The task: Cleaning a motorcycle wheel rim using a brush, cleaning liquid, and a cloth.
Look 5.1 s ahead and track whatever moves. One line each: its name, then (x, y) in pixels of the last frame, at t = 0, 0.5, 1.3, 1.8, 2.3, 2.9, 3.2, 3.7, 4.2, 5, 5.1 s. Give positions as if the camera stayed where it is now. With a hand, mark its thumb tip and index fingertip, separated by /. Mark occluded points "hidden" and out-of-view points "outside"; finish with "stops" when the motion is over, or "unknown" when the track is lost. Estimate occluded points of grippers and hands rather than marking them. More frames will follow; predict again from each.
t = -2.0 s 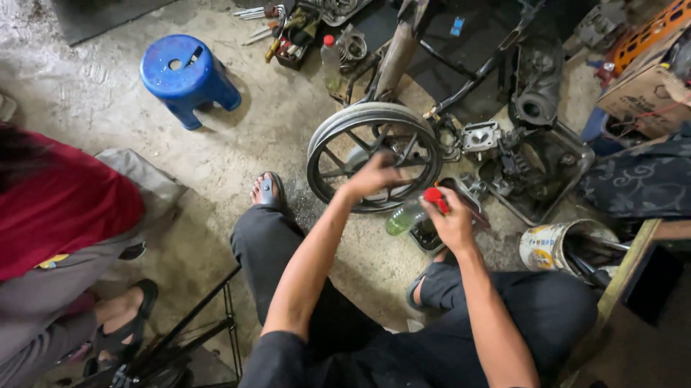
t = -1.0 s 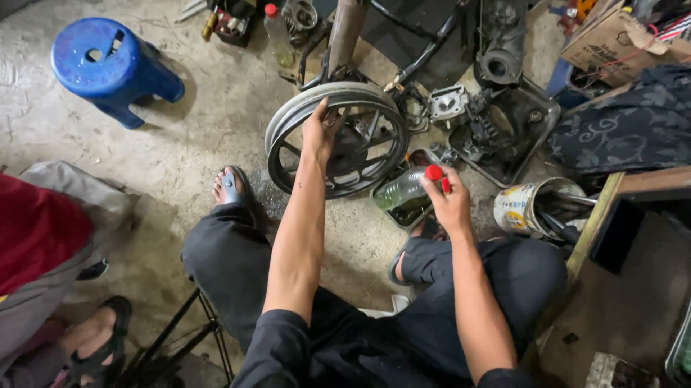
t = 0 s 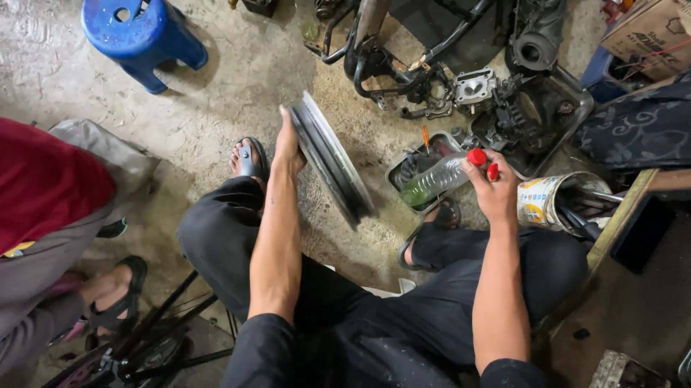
spoked motorcycle wheel rim: (330, 160) (321, 171) (326, 169) (336, 158) (339, 152) (341, 147) (342, 147) (344, 140) (348, 133) (331, 133) (331, 133)
red-capped plastic bottle of green liquid: (441, 179) (443, 178) (445, 173) (443, 176) (446, 172) (442, 171) (442, 171) (442, 170) (432, 173) (283, 128) (265, 117)
wooden paintbrush with red handle tip: (492, 171) (493, 174) (495, 172) (488, 174) (489, 176) (483, 177) (482, 178) (482, 178) (468, 177) (372, 140) (380, 155)
left hand: (280, 101)/(298, 117) (308, 104)/(300, 127) (357, 132)/(340, 140) (383, 129)/(369, 123) (385, 120)/(377, 111) (389, 110)/(387, 98) (399, 115)/(392, 101) (413, 99)/(397, 90) (337, 93)/(317, 85) (301, 149)/(279, 113) (283, 139)/(262, 98)
right hand: (461, 161)/(475, 155) (462, 164)/(477, 157) (462, 160)/(477, 154) (460, 163)/(474, 156) (465, 170)/(476, 158) (458, 171)/(471, 160) (458, 171)/(469, 160) (458, 170)/(470, 158) (445, 173)/(458, 158) (360, 141)/(357, 121) (370, 154)/(371, 150)

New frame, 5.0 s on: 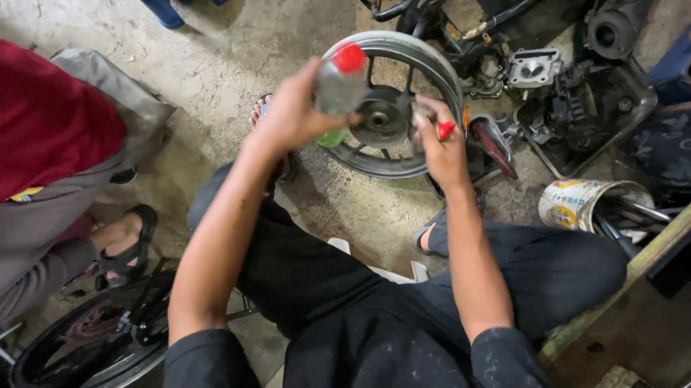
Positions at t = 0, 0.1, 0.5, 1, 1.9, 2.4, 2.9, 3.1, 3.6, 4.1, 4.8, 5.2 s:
red-capped plastic bottle of green liquid: (338, 95) (320, 79) (309, 101) (323, 112) (324, 109) (325, 105) (318, 102) (318, 100) (316, 95) (322, 90) (324, 107) (326, 110)
wooden paintbrush with red handle tip: (432, 123) (431, 140) (376, 157) (346, 141) (348, 142) (389, 169) (419, 139) (422, 139) (422, 140) (396, 148) (345, 133) (362, 173)
left hand: (354, 123)/(336, 77) (336, 108)/(320, 55) (312, 119)/(312, 76) (328, 129)/(327, 89) (331, 124)/(324, 85) (330, 124)/(327, 78) (329, 129)/(342, 83) (329, 124)/(348, 84) (327, 110)/(354, 90) (323, 117)/(322, 71) (327, 125)/(327, 86) (331, 129)/(328, 90)
right hand: (418, 123)/(418, 98) (421, 137)/(422, 132) (376, 155)/(371, 152) (346, 140)/(342, 133) (347, 141)/(343, 137) (387, 167)/(383, 168) (434, 135)/(423, 132) (437, 136)/(424, 131) (437, 138)/(424, 133) (403, 150)/(398, 142) (342, 138)/(342, 127) (361, 181)/(362, 174)

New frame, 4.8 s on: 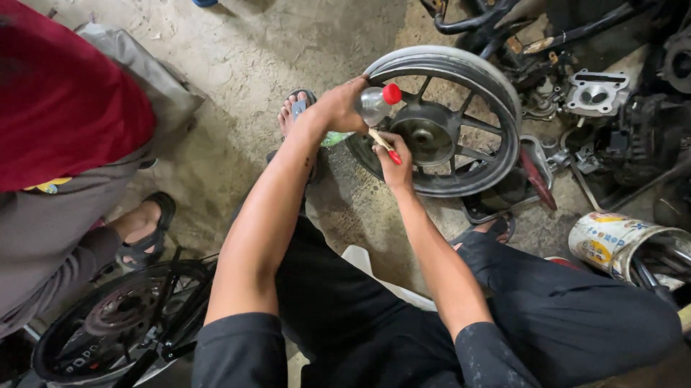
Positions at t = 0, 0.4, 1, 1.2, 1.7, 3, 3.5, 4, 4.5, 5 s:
wooden paintbrush with red handle tip: (380, 141) (390, 182) (377, 173) (386, 181) (381, 177) (362, 165) (355, 160) (356, 156) (364, 152) (381, 166)
right hand: (376, 146)/(377, 134) (388, 190)/(390, 183) (379, 179)/(380, 178) (381, 184)/(385, 183) (382, 185)/(382, 177) (363, 180)/(363, 166) (351, 169)/(351, 157) (350, 164)/(351, 155) (360, 156)/(358, 145) (377, 171)/(377, 163)

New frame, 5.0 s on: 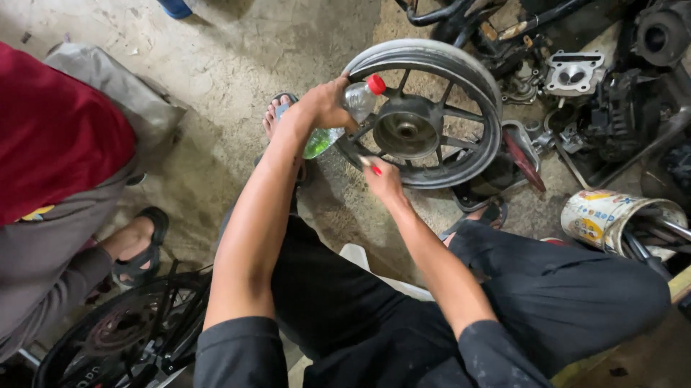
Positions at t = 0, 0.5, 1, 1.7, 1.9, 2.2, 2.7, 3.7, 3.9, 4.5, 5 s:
wooden paintbrush with red handle tip: (367, 163) (383, 178) (412, 176) (407, 190) (376, 185) (373, 176) (376, 187) (378, 187) (378, 179) (383, 187) (445, 185)
right hand: (364, 167)/(363, 160) (379, 184)/(379, 177) (404, 194)/(412, 187) (405, 196)/(411, 194) (374, 175)/(372, 183) (372, 185)/(368, 172) (379, 196)/(380, 182) (378, 194)/(377, 176) (376, 186)/(373, 171) (379, 195)/(380, 178) (443, 193)/(447, 197)

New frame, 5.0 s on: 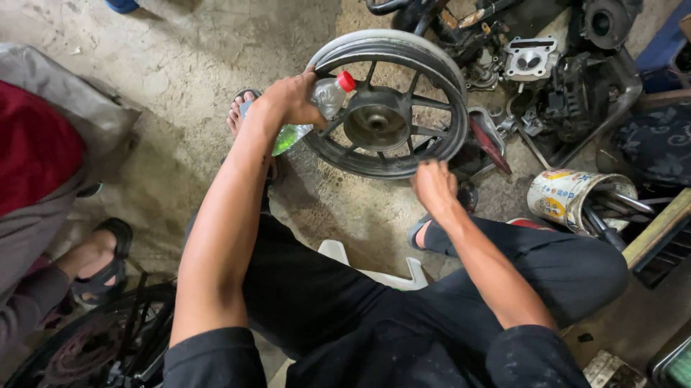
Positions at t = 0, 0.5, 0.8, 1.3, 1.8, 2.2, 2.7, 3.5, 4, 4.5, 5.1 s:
wooden paintbrush with red handle tip: (419, 169) (367, 177) (331, 152) (352, 166) (350, 165) (334, 160) (365, 179) (362, 180) (338, 159) (379, 164) (362, 146)
right hand: (418, 178)/(422, 182) (368, 181)/(372, 176) (332, 161)/(329, 147) (347, 170)/(346, 159) (348, 173)/(347, 161) (333, 172)/(329, 155) (363, 187)/(363, 171) (362, 188)/(364, 176) (335, 167)/(331, 155) (373, 170)/(375, 159) (360, 155)/(358, 142)

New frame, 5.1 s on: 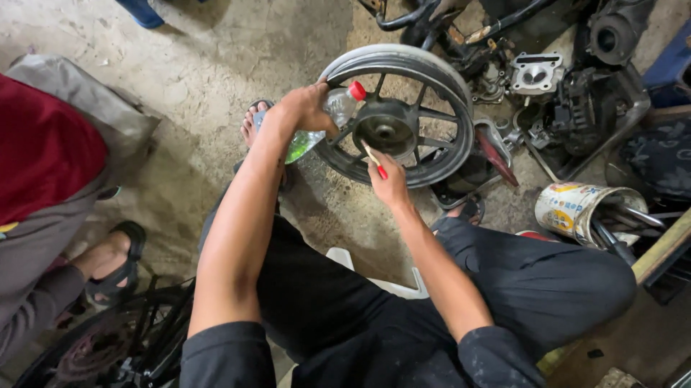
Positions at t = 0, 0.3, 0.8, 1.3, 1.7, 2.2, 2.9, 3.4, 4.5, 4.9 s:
wooden paintbrush with red handle tip: (371, 156) (399, 156) (373, 127) (374, 128) (364, 128) (367, 127) (427, 146) (438, 141) (446, 166) (439, 167)
right hand: (370, 164)/(368, 152) (395, 168)/(395, 151) (366, 139)/(369, 123) (370, 143)/(372, 126) (360, 150)/(361, 130) (364, 146)/(365, 127) (424, 152)/(425, 141) (430, 143)/(435, 132) (441, 169)/(444, 160) (432, 176)/(437, 163)

